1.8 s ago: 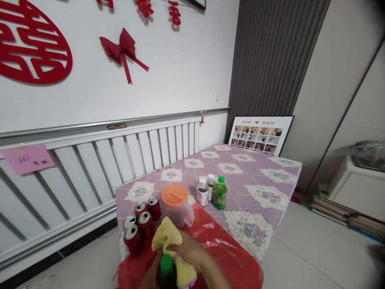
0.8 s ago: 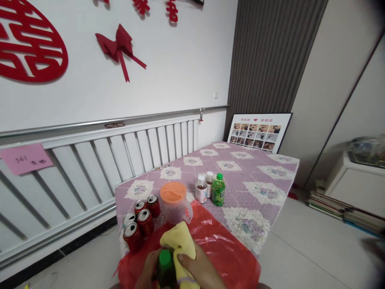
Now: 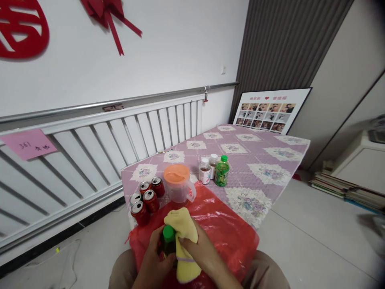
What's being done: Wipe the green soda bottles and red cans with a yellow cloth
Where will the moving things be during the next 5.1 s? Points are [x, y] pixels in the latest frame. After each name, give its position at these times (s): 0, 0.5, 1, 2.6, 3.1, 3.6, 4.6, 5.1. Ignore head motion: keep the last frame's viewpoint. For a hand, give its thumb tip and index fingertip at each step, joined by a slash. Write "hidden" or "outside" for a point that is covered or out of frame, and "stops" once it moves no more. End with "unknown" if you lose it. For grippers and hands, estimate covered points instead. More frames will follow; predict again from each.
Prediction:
yellow cloth: [185, 242] [185, 241] [186, 242] [181, 231] [180, 231] [185, 238] [181, 233] [183, 239]
left hand: [172, 253]/[168, 226] [172, 252]/[168, 229] [168, 256]/[167, 227] [170, 250]/[168, 226] [168, 251]/[169, 226] [169, 252]/[166, 227] [166, 255]/[166, 229] [165, 256]/[166, 229]
right hand: [179, 235]/[178, 217] [181, 235]/[179, 216] [181, 228]/[180, 222] [177, 221]/[175, 215] [175, 222]/[174, 210] [180, 228]/[179, 219] [175, 224]/[175, 211] [180, 229]/[177, 219]

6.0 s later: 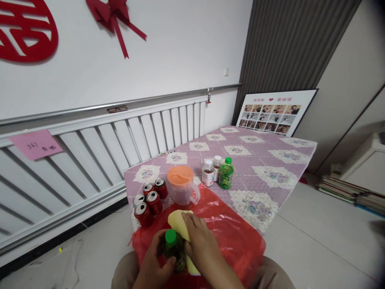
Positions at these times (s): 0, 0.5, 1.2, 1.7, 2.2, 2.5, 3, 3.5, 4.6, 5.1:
yellow cloth: [182, 230] [191, 250] [191, 250] [190, 249] [191, 254] [191, 254] [192, 250] [187, 246] [189, 247] [191, 254]
left hand: [172, 258]/[171, 232] [171, 259]/[170, 231] [168, 259]/[169, 232] [169, 260]/[170, 233] [167, 258]/[167, 233] [171, 258]/[166, 232] [169, 254]/[163, 228] [169, 255]/[167, 232] [170, 257]/[169, 231] [170, 256]/[171, 228]
right hand: [193, 244]/[181, 215] [191, 234]/[184, 218] [191, 234]/[186, 223] [185, 251]/[182, 216] [192, 256]/[183, 226] [191, 256]/[183, 225] [191, 253]/[185, 222] [190, 255]/[183, 218] [190, 251]/[182, 216] [192, 258]/[186, 227]

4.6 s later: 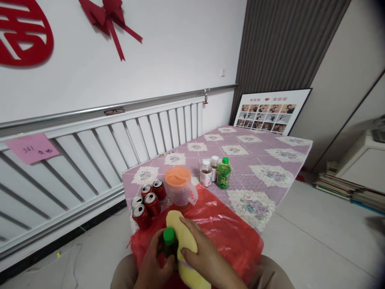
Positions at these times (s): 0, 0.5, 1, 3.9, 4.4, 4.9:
yellow cloth: [186, 247] [189, 255] [190, 254] [186, 250] [185, 248] [181, 245]
right hand: [188, 252]/[180, 217] [190, 258]/[184, 227] [189, 258]/[184, 227] [186, 255]/[183, 224] [184, 252]/[183, 222] [183, 254]/[181, 218]

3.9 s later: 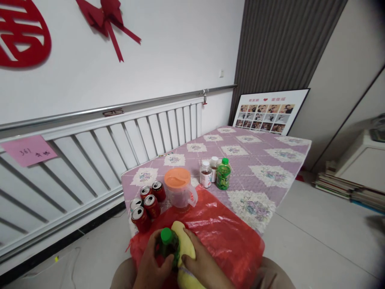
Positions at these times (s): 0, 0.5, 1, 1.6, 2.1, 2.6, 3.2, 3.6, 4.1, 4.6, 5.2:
yellow cloth: [186, 254] [185, 251] [181, 248] [184, 250] [184, 255] [184, 254] [180, 248] [185, 248] [186, 250] [185, 250] [182, 246]
right hand: [186, 259]/[182, 227] [184, 256]/[182, 224] [183, 257]/[181, 221] [183, 257]/[184, 225] [183, 260]/[185, 232] [184, 259]/[186, 232] [183, 260]/[178, 221] [186, 244]/[174, 214] [187, 253]/[178, 220] [187, 254]/[179, 223] [183, 253]/[181, 220]

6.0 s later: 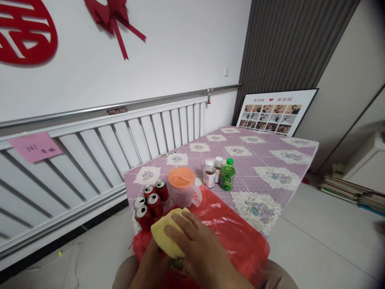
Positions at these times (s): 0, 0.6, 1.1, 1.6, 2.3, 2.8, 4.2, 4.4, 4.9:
green soda bottle: [176, 262] [174, 245] [173, 244] [173, 244] [171, 240] stops
yellow cloth: [169, 233] [191, 249] [188, 247] [187, 259] [185, 260] [187, 249] [186, 244] [185, 244] [185, 248]
left hand: [173, 251]/[172, 229] [171, 254]/[170, 228] [171, 255]/[171, 228] [171, 252]/[168, 227] [171, 246]/[166, 226] [172, 246]/[165, 226] [174, 245]/[160, 226] [173, 245]/[160, 225] [173, 246]/[163, 223]
right hand: [184, 253]/[165, 226] [192, 246]/[178, 224] [189, 251]/[185, 219] [186, 259]/[188, 230] [186, 267]/[190, 233] [186, 260]/[189, 223] [186, 260]/[182, 222] [187, 261]/[182, 222] [189, 260]/[183, 224]

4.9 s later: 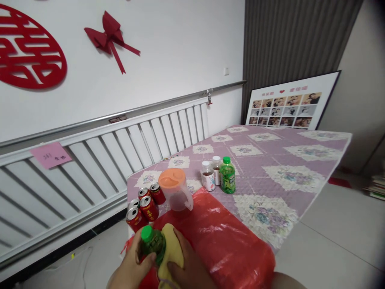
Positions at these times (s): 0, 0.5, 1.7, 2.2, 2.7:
green soda bottle: [154, 245] [154, 244] [158, 258] [157, 262] [156, 267]
yellow cloth: [171, 254] [176, 251] [178, 257] [171, 258] [178, 260]
left hand: [154, 250]/[149, 225] [157, 247]/[147, 229] [159, 274]/[157, 238] unknown
right hand: [174, 268]/[172, 228] [177, 254]/[182, 226] [178, 267]/[172, 240] [178, 281]/[166, 238] [186, 278]/[171, 240]

